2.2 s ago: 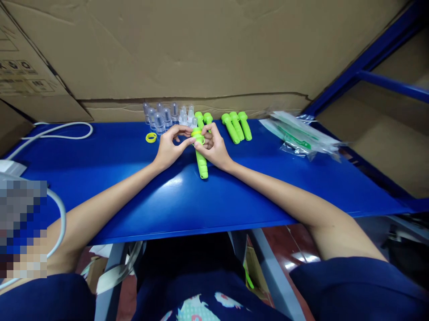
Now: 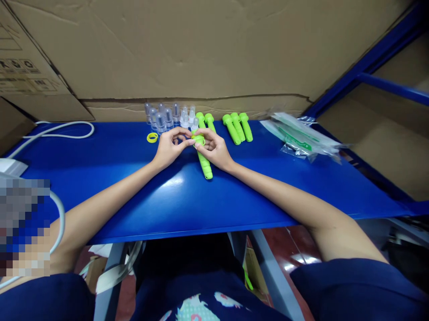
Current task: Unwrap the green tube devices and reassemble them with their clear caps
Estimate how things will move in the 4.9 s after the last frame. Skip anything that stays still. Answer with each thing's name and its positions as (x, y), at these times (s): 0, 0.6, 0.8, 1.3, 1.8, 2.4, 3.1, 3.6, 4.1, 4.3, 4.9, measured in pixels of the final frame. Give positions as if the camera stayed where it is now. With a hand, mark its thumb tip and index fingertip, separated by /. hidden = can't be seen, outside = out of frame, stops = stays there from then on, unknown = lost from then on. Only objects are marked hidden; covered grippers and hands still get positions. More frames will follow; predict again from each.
green tube device: (204, 158) (203, 157) (203, 157) (201, 157) (201, 158) (201, 158) (202, 153) (201, 156) (201, 157) (201, 156) (201, 150)
right hand: (194, 146)/(194, 137) (193, 145)/(195, 135) (194, 145)/(197, 136) (194, 144)/(205, 135) (193, 145)/(205, 137) (192, 145)/(204, 137) (194, 141)/(206, 133) (191, 148)/(205, 136) (191, 147)/(204, 137) (191, 147)/(203, 137) (197, 135)/(193, 135)

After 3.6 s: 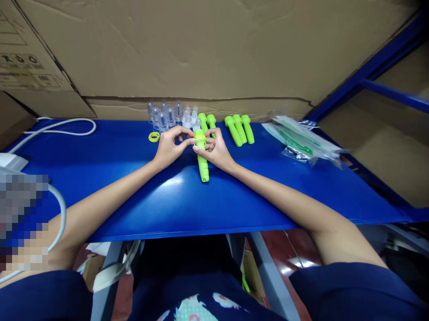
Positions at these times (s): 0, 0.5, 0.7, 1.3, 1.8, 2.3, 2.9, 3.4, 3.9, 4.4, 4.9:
green tube device: (202, 156) (202, 158) (202, 157) (202, 150) (201, 151) (202, 153) (207, 155) (210, 157) (213, 159) (206, 149) (197, 147)
yellow ring: (200, 137) (200, 141) (200, 140) (197, 132) (197, 133) (197, 135) (200, 139) (201, 141) (206, 142) (206, 131) (202, 130)
left hand: (197, 139)/(193, 137) (196, 140)/(194, 139) (196, 140)/(194, 139) (194, 138)/(193, 132) (192, 138)/(192, 134) (193, 139)/(193, 137) (196, 142)/(199, 137) (200, 145)/(199, 142) (200, 147)/(203, 141) (202, 150)/(206, 134) (201, 148)/(199, 127)
right hand: (192, 148)/(207, 137) (193, 147)/(206, 137) (193, 147)/(205, 138) (199, 135)/(195, 136) (198, 137)/(194, 137) (196, 139)/(194, 139) (200, 129)/(195, 143) (199, 135)/(199, 150) (206, 127)/(204, 146) (206, 123)/(199, 136) (198, 131)/(194, 133)

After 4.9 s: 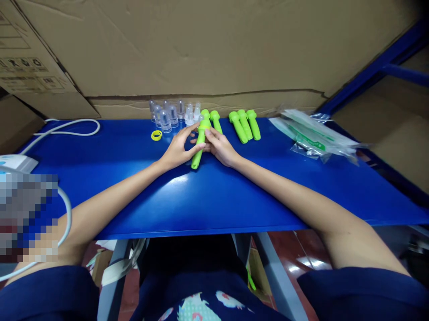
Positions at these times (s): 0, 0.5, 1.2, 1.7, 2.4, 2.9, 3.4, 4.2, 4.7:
green tube device: (200, 144) (200, 148) (197, 145) (196, 136) (201, 129) (205, 122) (205, 123) (228, 116) (225, 124)
yellow ring: (204, 127) (205, 131) (206, 127) (207, 127) (212, 116) (211, 112) (212, 113) (226, 109) (224, 116)
left hand: (204, 145)/(202, 124) (204, 146)/(202, 131) (202, 145)/(202, 128) (198, 141)/(196, 131) (200, 140)/(198, 143) (202, 145)/(204, 138) (199, 148)/(200, 141) (197, 146)/(200, 145) (193, 146)/(198, 145)
right hand: (201, 129)/(197, 130) (198, 135)/(199, 132) (204, 129)/(200, 131) (204, 129)/(205, 130) (200, 133)/(202, 133) (200, 133)/(205, 132) (198, 137)/(202, 136) (228, 119)/(231, 127) (225, 129)/(228, 123)

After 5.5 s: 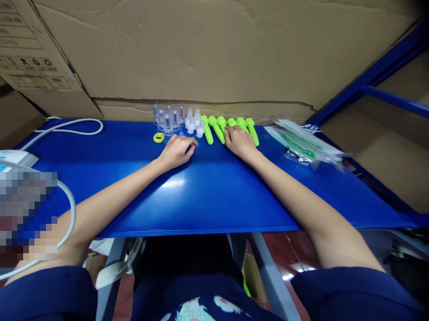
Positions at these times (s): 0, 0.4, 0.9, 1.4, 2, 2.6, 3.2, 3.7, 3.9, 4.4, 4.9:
green tube device: (232, 123) (235, 126) (234, 128) (236, 122) (225, 113) (202, 136) (198, 143) (205, 154) (206, 157) (203, 155) (203, 151)
yellow ring: (159, 136) hidden hidden hidden (181, 125) (176, 127) (184, 131) (194, 133) (198, 136) (200, 133) (202, 129)
left hand: (192, 146)/(196, 146) (168, 129)/(164, 130) (166, 137)/(159, 139) (172, 134)/(166, 136) (177, 123)/(175, 126) (176, 123)/(179, 127) (183, 129)/(187, 129) (198, 139)/(197, 131) (201, 143)/(200, 135) (201, 142)/(198, 133) (204, 141)/(205, 127)
right hand: (226, 131)/(225, 129) (239, 129)/(241, 124) (232, 133)/(238, 129) (235, 127)/(240, 121) (224, 121)/(230, 107) (204, 143)/(201, 131) (200, 149)/(196, 138) (195, 144)/(199, 131) (196, 145)/(195, 130) (199, 142)/(196, 132) (200, 135)/(197, 125)

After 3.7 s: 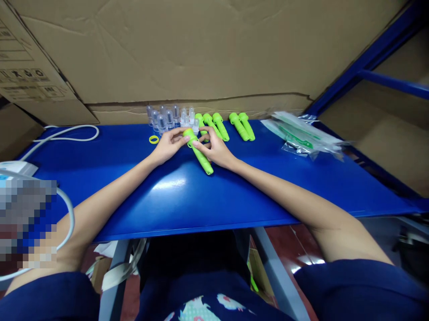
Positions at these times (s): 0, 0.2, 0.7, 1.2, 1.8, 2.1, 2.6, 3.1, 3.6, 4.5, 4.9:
green tube device: (199, 152) (201, 156) (198, 155) (198, 151) (201, 144) (201, 147) stops
yellow ring: (188, 132) (191, 135) (193, 132) (195, 128) (198, 121) (195, 125) (195, 125) (195, 126) stops
left hand: (192, 138)/(192, 130) (195, 142)/(195, 134) (196, 141)/(193, 132) (198, 139)/(200, 126) (201, 132)/(200, 120) (196, 136)/(196, 124) (198, 134)/(194, 125) (198, 134)/(194, 126) (198, 136)/(194, 125) (198, 135)/(193, 128) (196, 135)/(192, 130)
right hand: (190, 144)/(193, 131) (190, 144)/(189, 129) (193, 141)/(190, 131) (194, 134)/(190, 124) (196, 130)/(194, 114) (199, 131)/(192, 117) (197, 131)/(192, 117) (197, 130)/(191, 120) (198, 131)/(191, 121) (199, 130)/(192, 125) (197, 131)/(192, 125)

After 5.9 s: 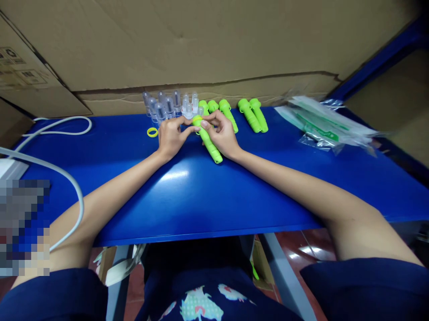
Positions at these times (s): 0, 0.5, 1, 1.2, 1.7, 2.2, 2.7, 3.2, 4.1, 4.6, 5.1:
left hand: (198, 126)/(191, 125) (200, 126)/(193, 124) (199, 126)/(193, 120) (200, 126)/(194, 118) (200, 126)/(193, 120) (201, 127)/(193, 122) (201, 127)/(194, 117) (197, 124)/(194, 108) (200, 127)/(195, 128) (198, 124)/(191, 113) (196, 125)/(191, 116)
right hand: (203, 121)/(198, 118) (201, 121)/(198, 116) (201, 122)/(202, 118) (201, 122)/(202, 119) (200, 122)/(202, 119) (199, 123)/(203, 123) (202, 121)/(204, 123) (196, 126)/(196, 113) (198, 127)/(200, 115) (198, 125)/(196, 112) (190, 138)/(193, 119)

